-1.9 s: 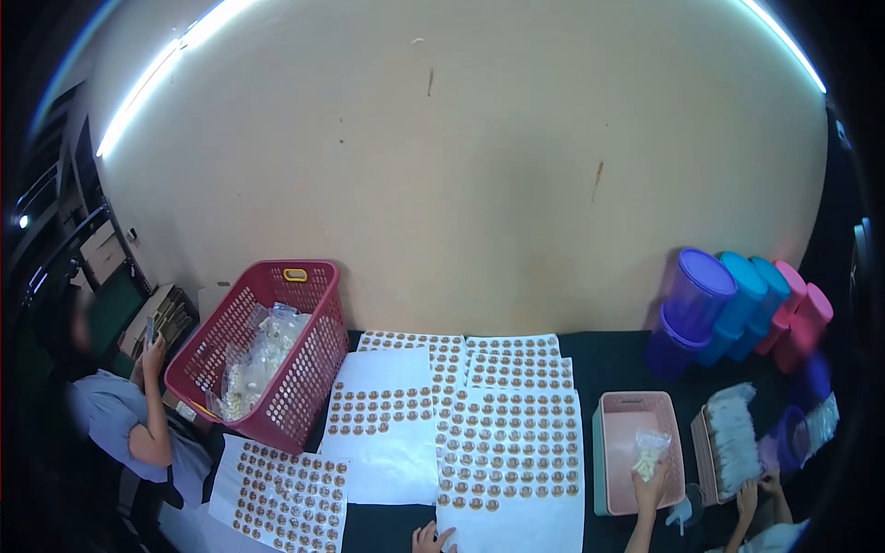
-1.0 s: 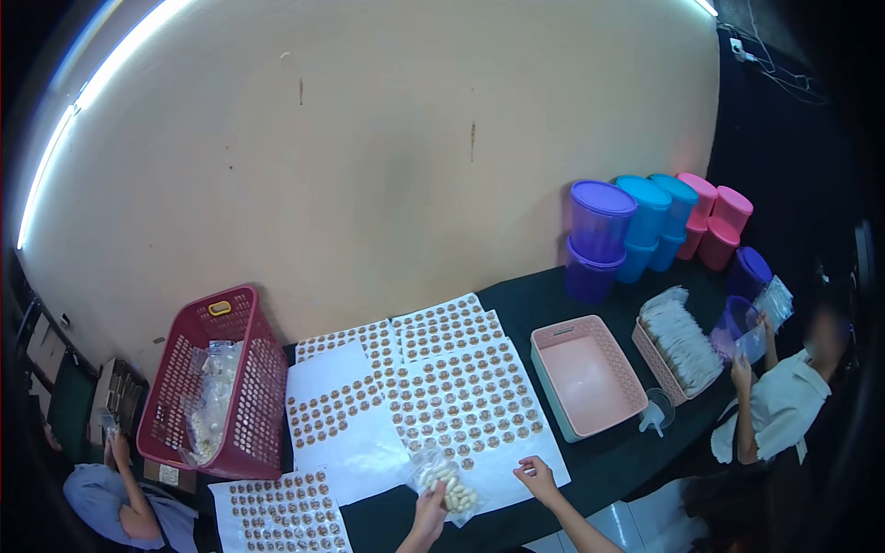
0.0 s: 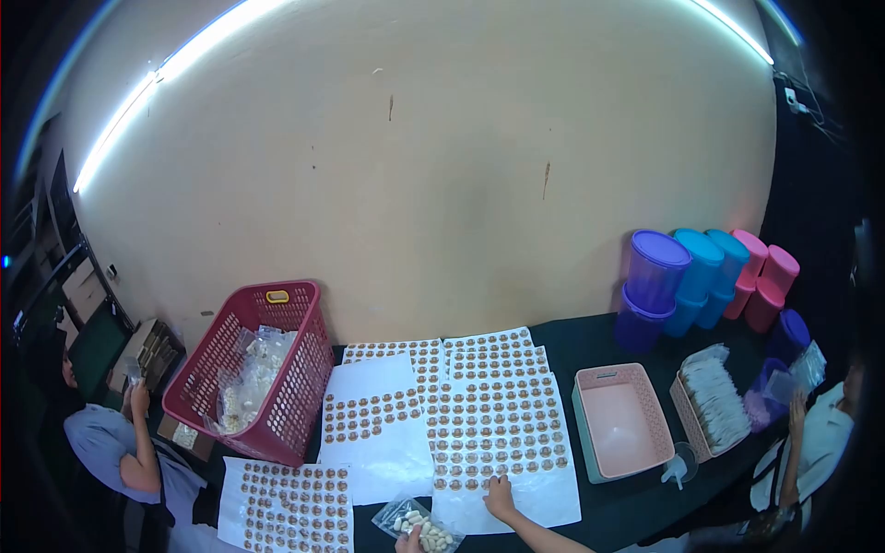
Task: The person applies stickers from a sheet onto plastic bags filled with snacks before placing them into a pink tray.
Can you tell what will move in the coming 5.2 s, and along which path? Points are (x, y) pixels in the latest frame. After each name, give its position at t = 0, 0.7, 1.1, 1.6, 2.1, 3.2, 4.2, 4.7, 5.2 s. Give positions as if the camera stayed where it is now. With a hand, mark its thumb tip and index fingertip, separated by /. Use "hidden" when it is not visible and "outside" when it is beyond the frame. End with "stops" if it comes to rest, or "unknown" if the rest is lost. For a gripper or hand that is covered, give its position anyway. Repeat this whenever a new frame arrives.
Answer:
clear bag of white snacks: (419, 527) (373, 503) (354, 509) (374, 514) (404, 512) (414, 521) (448, 470) (447, 493) (471, 508)
round brown sticker: (487, 482) hidden hidden hidden (484, 482) (488, 482) (449, 474) (440, 499) (475, 526)
left hand: (418, 531)/(422, 527) (375, 511)/(377, 507) (349, 506)/(349, 505) (370, 512)/(374, 508) (408, 512)/(413, 513) (414, 519)/(417, 515) (453, 482)/(454, 471) (436, 489)/(440, 478) (473, 522)/(468, 499)
right hand: (483, 498)/(490, 485) (483, 493)/(487, 488) (485, 489)/(491, 484) (485, 485)/(491, 482) (485, 486)/(494, 482) (491, 489)/(494, 486) (461, 483)/(467, 472) (464, 495)/(462, 490) (488, 518)/(489, 505)

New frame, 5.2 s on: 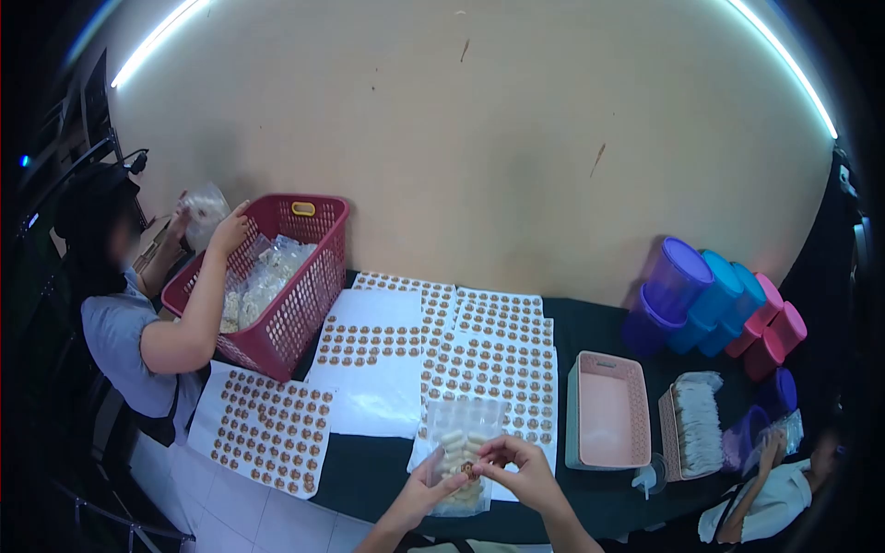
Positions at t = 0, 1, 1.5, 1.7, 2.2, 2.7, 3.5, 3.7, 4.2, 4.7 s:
clear bag of white snacks: (462, 453) (493, 440) (485, 444) (482, 452) (475, 452) (418, 421) (328, 415) (309, 407) (306, 428) (302, 425)
round brown sticker: (469, 470) (494, 451) (485, 453) (482, 463) (477, 464) (421, 432) (329, 428) (312, 421) (309, 438) (303, 431)
left hand: (461, 469)/(458, 445) (489, 459)/(483, 431) (481, 464)/(473, 436) (478, 475)/(472, 448) (472, 466)/(473, 450) (416, 431)/(420, 424) (318, 432)/(327, 420) (302, 423)/(311, 413) (301, 442)/(307, 429) (289, 429)/(299, 424)
right hand: (477, 467)/(480, 454) (506, 453)/(526, 420) (498, 457)/(529, 430) (491, 470)/(513, 445) (481, 469)/(494, 457) (421, 436)/(432, 424) (334, 418)/(340, 418) (316, 417)/(326, 417) (309, 433)/(319, 435) (304, 437)/(314, 427)

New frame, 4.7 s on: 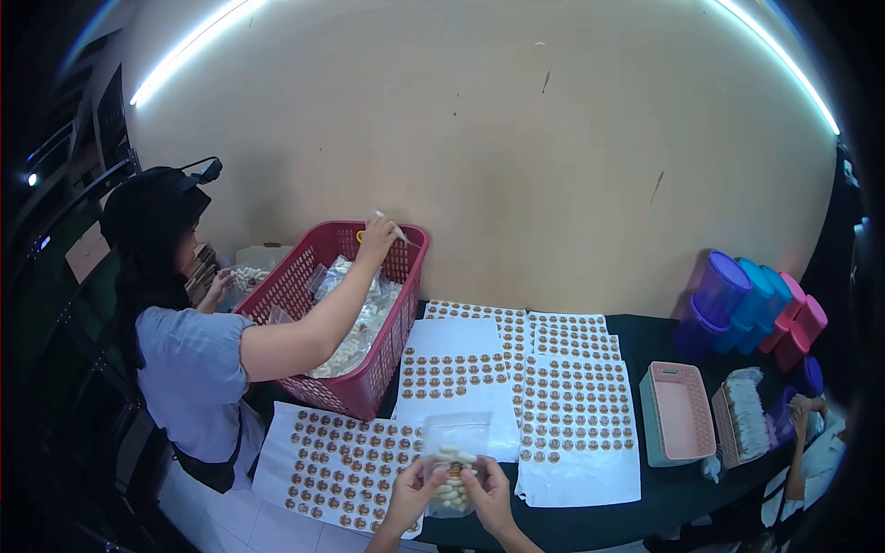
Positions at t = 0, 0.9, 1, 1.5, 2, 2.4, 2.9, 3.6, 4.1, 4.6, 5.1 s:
clear bag of white snacks: (454, 465) (467, 469) (469, 466) (479, 456) (490, 458) (487, 458) (493, 465) (485, 487) (464, 460) (446, 459) (488, 449)
round brown sticker: (455, 470) (468, 476) (469, 473) (478, 462) (485, 464) (482, 463) (489, 471) hidden hidden hidden hidden
left hand: (441, 471)/(444, 464) (465, 477)/(463, 469) (463, 470)/(462, 461) (471, 453)/(472, 450) (476, 459)/(476, 452) (477, 462)/(472, 451) (484, 469)/(475, 459) (482, 470)/(487, 466) (464, 444)/(469, 447) (428, 426)/(435, 438) (495, 484)/(493, 459)
right hand: (461, 475)/(465, 464) (474, 474)/(479, 467) (474, 475)/(478, 464) (484, 472)/(493, 454) (493, 471)/(498, 464) (492, 466)/(499, 458) (493, 476)/(499, 466) (494, 481)/(500, 476) (478, 469)/(488, 469) (461, 480)/(469, 480) (495, 468)/(497, 473)

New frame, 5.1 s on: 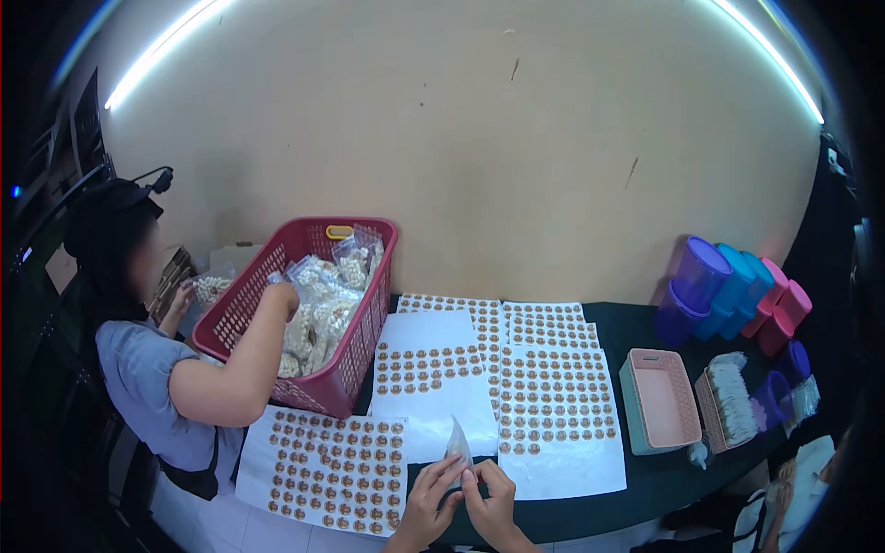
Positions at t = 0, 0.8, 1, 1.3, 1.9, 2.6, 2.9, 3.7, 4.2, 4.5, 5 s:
clear bag of white snacks: (458, 453) (411, 464) (373, 458) (305, 455) (429, 423) (451, 434) (343, 302) hidden hidden hidden hidden
round brown sticker: hidden hidden hidden hidden (429, 422) (448, 438) (342, 299) hidden hidden hidden hidden
left hand: (467, 490)/(463, 464) (399, 443)/(401, 440) (363, 430)/(365, 429) (268, 401)/(282, 413) (376, 445)/(417, 446) (428, 466)/(433, 458) (330, 353)/(340, 335) (524, 503)/(510, 478) (535, 501)/(516, 477) (539, 488)/(516, 469) (541, 487)/(516, 468)
right hand: (467, 473)/(469, 478) (417, 467)/(432, 468) (393, 474)/(414, 478) (400, 490)/(408, 495) (445, 466)/(439, 472) (451, 468)/(446, 469) (491, 479)/(487, 475) (582, 464)/(577, 469) (680, 433)/(675, 450) (693, 429)/(685, 443) (665, 442)/(670, 443)

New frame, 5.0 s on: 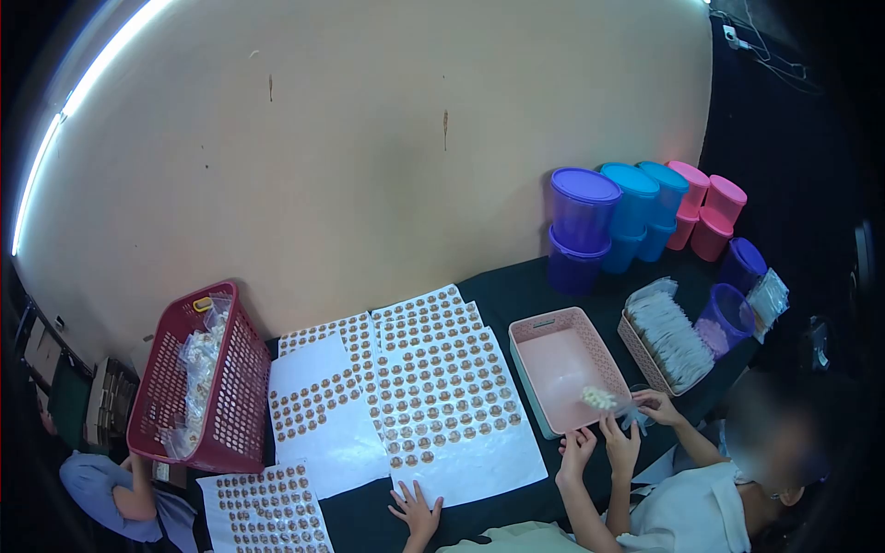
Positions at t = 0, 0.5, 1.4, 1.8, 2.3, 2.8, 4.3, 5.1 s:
clear bag of white snacks: (600, 400) (587, 389) (445, 511) (384, 511) (342, 524) (311, 484) (394, 495) (369, 500)
round brown sticker: (427, 456) (427, 456) (427, 456) (427, 456) (427, 456) (429, 456) (402, 501) (393, 514)
left hand: (443, 499)/(414, 485) (443, 499)/(414, 485) (418, 499)/(449, 498) (376, 512)/(392, 501) (336, 525)/(348, 515) (313, 487)/(322, 477) (407, 508)/(399, 490) (358, 508)/(371, 492)
right hand: (568, 429)/(579, 426) (584, 398)/(594, 383) (472, 513)/(452, 502) (443, 511)/(443, 495) (429, 469)/(433, 455) (430, 458)/(432, 455) (412, 502)/(417, 484) (408, 513)/(406, 509)

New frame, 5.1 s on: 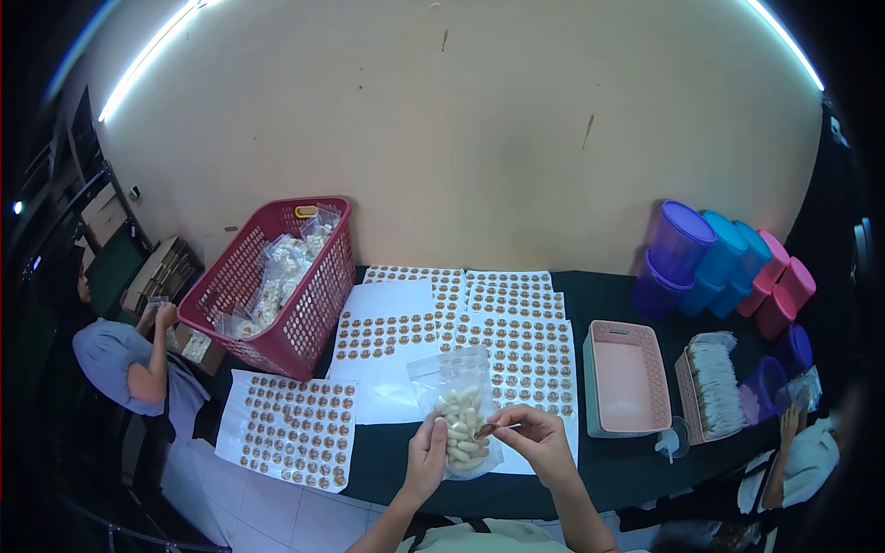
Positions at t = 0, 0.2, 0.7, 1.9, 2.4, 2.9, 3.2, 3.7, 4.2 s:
clear bag of white snacks: (458, 415) (468, 421) (479, 411) (414, 392) (361, 398) (336, 400) (327, 387) (332, 397) (340, 403)
round brown sticker: (484, 430) (482, 432) (487, 421) (417, 397) (358, 406) (331, 407) (322, 393) (324, 399) (333, 404)
left hand: (441, 422)/(453, 412) (449, 428)/(463, 421) (479, 430)/(474, 408) (423, 414)/(416, 388) (363, 423)/(363, 395) (333, 413)/(341, 398) (325, 404)/(332, 393) (326, 398)/(336, 397) (334, 408)/(341, 404)
right hand: (499, 432)/(497, 428) (495, 435)/(501, 415) (500, 426)/(513, 401) (428, 405)/(439, 390) (369, 409)/(381, 398) (346, 406)/(353, 400) (329, 392)/(341, 385) (332, 406)/(344, 395) (339, 411)/(346, 402)

